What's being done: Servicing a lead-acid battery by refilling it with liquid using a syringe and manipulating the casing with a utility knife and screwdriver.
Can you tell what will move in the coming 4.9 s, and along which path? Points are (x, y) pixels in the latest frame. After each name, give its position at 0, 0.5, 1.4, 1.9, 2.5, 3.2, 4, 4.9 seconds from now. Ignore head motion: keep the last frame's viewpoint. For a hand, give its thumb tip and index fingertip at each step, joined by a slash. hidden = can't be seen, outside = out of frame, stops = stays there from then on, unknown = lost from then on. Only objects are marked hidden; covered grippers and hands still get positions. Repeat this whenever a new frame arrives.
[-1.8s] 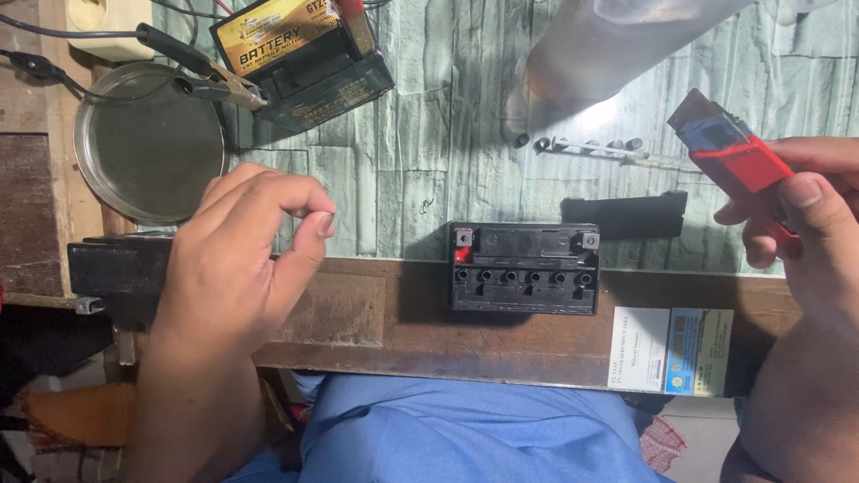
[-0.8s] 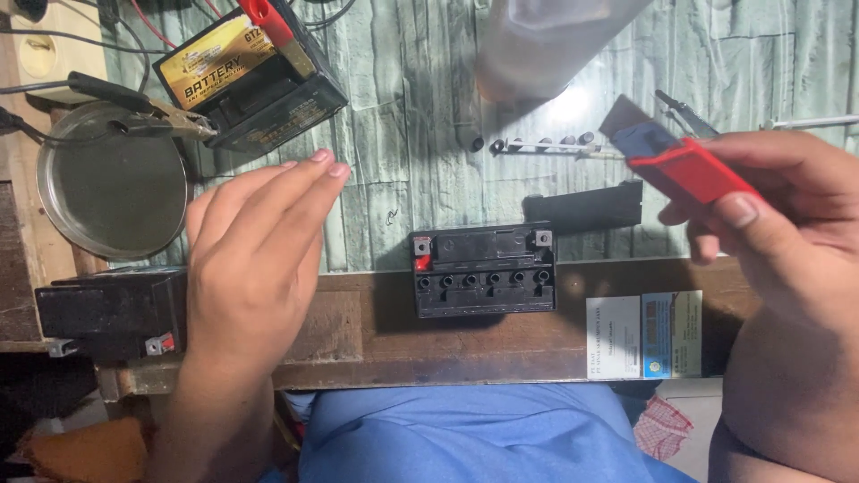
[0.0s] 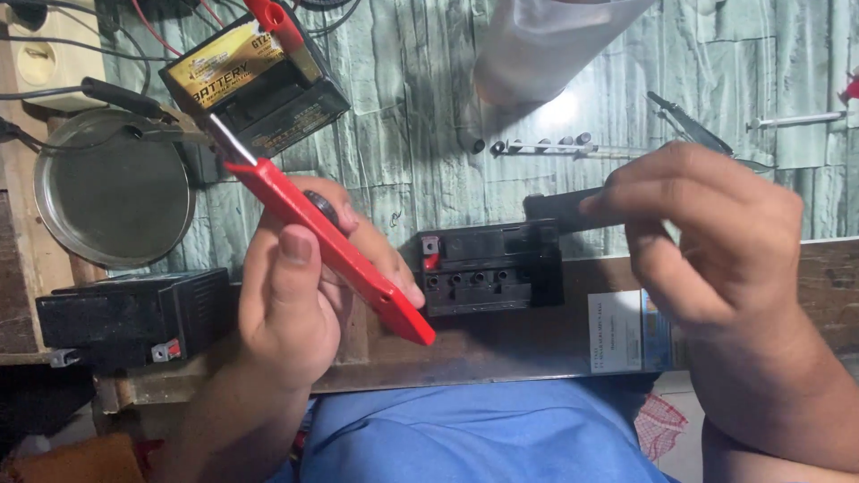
red utility knife: (311, 231) (375, 208) (354, 220) (369, 230) (466, 305) (721, 317) (665, 345) (648, 345)
black battery with open cell ports: (489, 267) (489, 267) (489, 267) (489, 267) (489, 267) (492, 276) (500, 275) (504, 278)
left hand: (292, 231)/(351, 227) (371, 211)/(406, 224) (369, 247)/(396, 229) (374, 255)/(402, 227) (498, 332)/(487, 282) (460, 308)/(460, 228) (400, 255)/(466, 232) (438, 260)/(474, 238)
right hand: (654, 225)/(592, 211) (524, 251)/(537, 229) (592, 327)/(559, 300) (568, 359)/(514, 307) (537, 344)/(560, 251) (739, 350)/(737, 279) (716, 356)/(657, 333) (726, 358)/(649, 330)

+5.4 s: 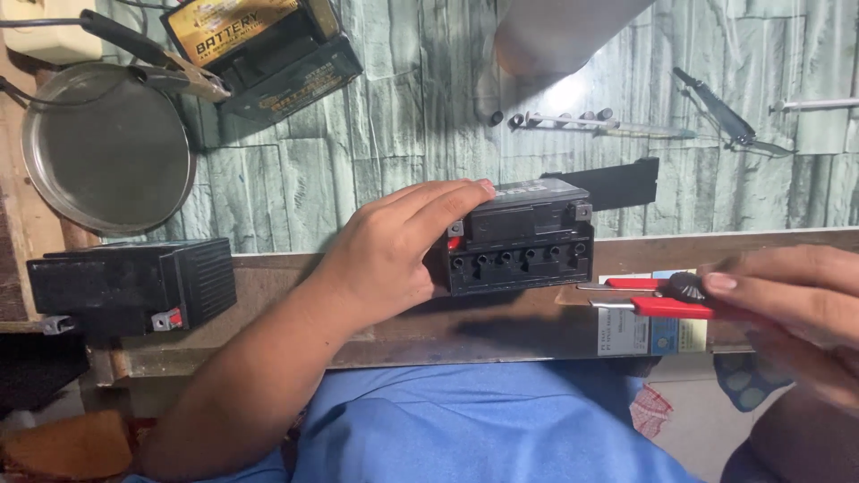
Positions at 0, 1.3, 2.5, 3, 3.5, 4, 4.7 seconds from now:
red utility knife: (685, 298) (779, 274) (673, 317) (672, 320) (636, 320) (647, 316) (651, 329)
black battery with open cell ports: (519, 239) (485, 318) (497, 265) stops
left hand: (441, 244)/(487, 193) (385, 302)/(457, 282) (462, 311)/(463, 203) (467, 311)/(468, 217) (465, 306)/(466, 219) (462, 302)/(466, 220) (462, 296)/(465, 222)
right hand: (754, 325)/(715, 277) (807, 283)/(800, 255) (706, 331)/(712, 302) (696, 335)/(711, 305) (699, 359)/(651, 315) (705, 339)/(655, 296) (710, 380)/(653, 339)

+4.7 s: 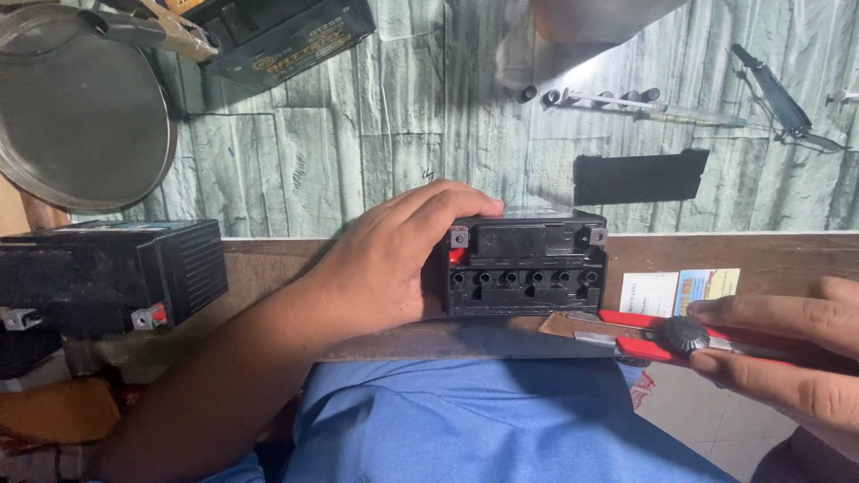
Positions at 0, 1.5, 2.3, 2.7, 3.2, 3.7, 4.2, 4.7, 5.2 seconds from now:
red utility knife: (687, 338) (675, 314) (690, 302) (695, 309) (683, 307) (671, 309) (660, 308) (657, 307) (675, 305)
left hand: (481, 294)/(492, 213) (481, 298)/(493, 212) (484, 293)/(493, 209) (484, 294)/(494, 211) (463, 275)/(495, 210) (484, 293)/(494, 209) stops
right hand: (747, 396)/(693, 352) (737, 345)/(691, 283) (741, 337)/(704, 284) (729, 348)/(694, 276) (713, 339)/(669, 273) (698, 343)/(658, 280) (687, 337)/(648, 272) (683, 332)/(646, 277) (706, 327)/(655, 276)

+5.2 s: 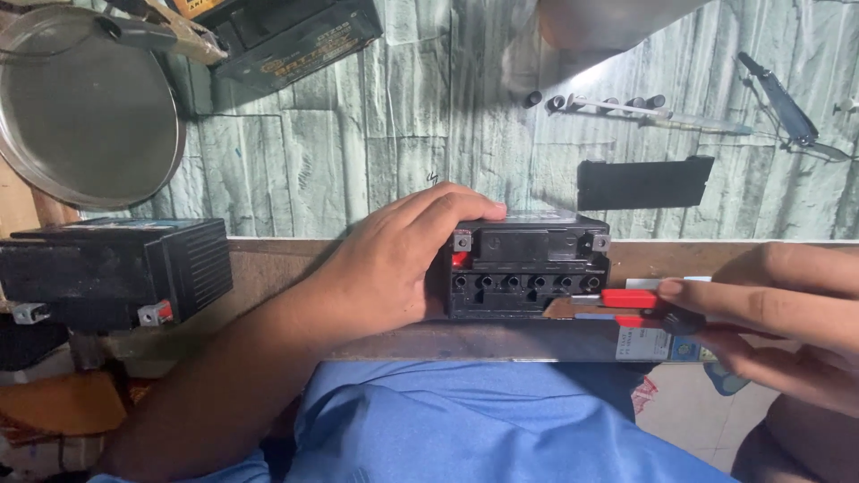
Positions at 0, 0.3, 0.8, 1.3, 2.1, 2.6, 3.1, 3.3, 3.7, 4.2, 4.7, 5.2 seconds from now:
red utility knife: (678, 313) (748, 295) (764, 249) (765, 228) (792, 240) stops
black battery with open cell ports: (528, 264) (530, 264) (528, 280) (530, 281) (541, 273) (536, 275) (534, 276) (531, 280) (537, 280) (544, 275) stops
left hand: (486, 298)/(495, 217) (487, 311)/(504, 191) (520, 315)/(562, 326) (536, 330)/(566, 327) (530, 333)/(494, 319) (521, 328)/(509, 199) (526, 331)/(512, 185) (532, 334)/(515, 191) (529, 326)/(539, 226) (483, 382)/(500, 333) (437, 372)/(410, 341) outside
right hand: (709, 335)/(659, 283) (760, 329)/(740, 258) (757, 278)/(785, 239) (779, 252)/(790, 223) (594, 350)/(567, 317) (584, 357)/(546, 327) (588, 364)/(554, 318) (555, 351)/(499, 318) (553, 363)/(510, 321) (577, 316)/(626, 265) (592, 292)/(644, 234) (602, 297)/(637, 248)

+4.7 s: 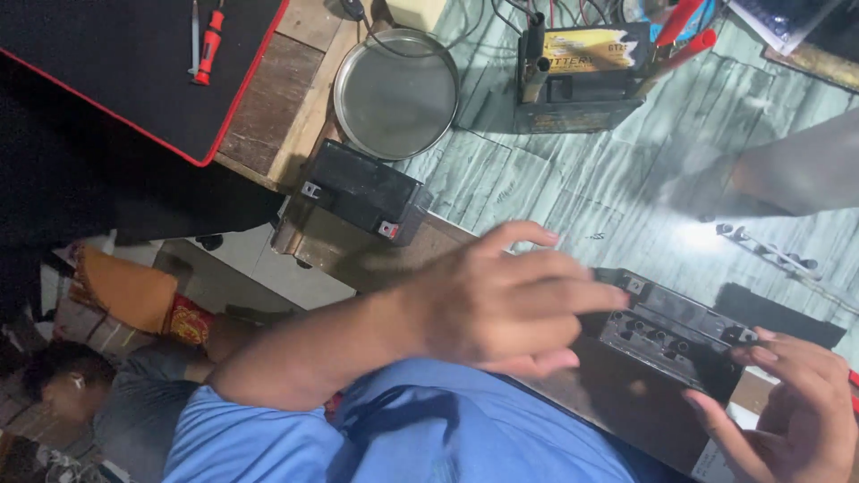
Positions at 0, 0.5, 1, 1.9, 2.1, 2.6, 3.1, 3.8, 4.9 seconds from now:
red and black screwdriver: (209, 43) (209, 25) (377, 191) (710, 428) (703, 423) (707, 420) (709, 394) (708, 400) (692, 372)
left hand: (582, 352)/(575, 318) (208, 49)/(207, 37) (370, 205)/(366, 168) (624, 411)/(670, 391) (607, 412)/(663, 393) (636, 434)/(653, 425) (622, 419)/(641, 401) (631, 394)/(664, 379) (620, 376)/(638, 345)
right hand: (686, 388)/(762, 350) (702, 389)/(756, 354) (762, 415)/(814, 376) (743, 473)/(746, 453) (761, 477)/(765, 460) (787, 481)/(784, 467) outside/(811, 449) (769, 454)/outside (807, 459)/(789, 428)

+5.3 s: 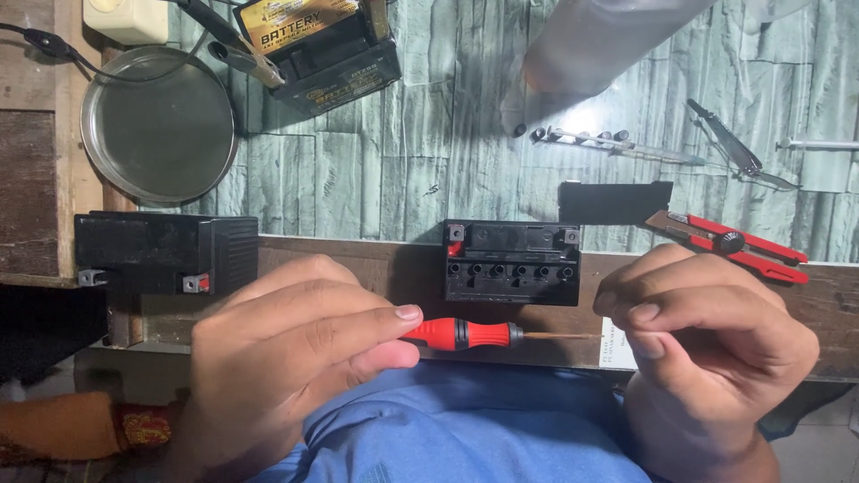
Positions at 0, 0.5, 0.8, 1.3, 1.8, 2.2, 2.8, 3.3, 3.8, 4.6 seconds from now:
red and black screwdriver: (456, 334) (483, 345) (487, 355) (490, 328) (574, 353) (634, 303) (620, 307) (601, 310) stops
left hand: (422, 357)/(416, 318) (435, 352)/(457, 320) (441, 357)/(466, 335) (456, 352)/(445, 328) (560, 404)/(595, 402) (494, 320)/(478, 198) (492, 309)/(479, 210) stops
right hand: (641, 325)/(641, 318) (602, 366)/(599, 348) (602, 370)/(599, 350) (588, 320)/(596, 325) (590, 374)/(584, 347) (646, 313)/(720, 291) (638, 315)/(689, 302) (620, 319)/(666, 308) stops

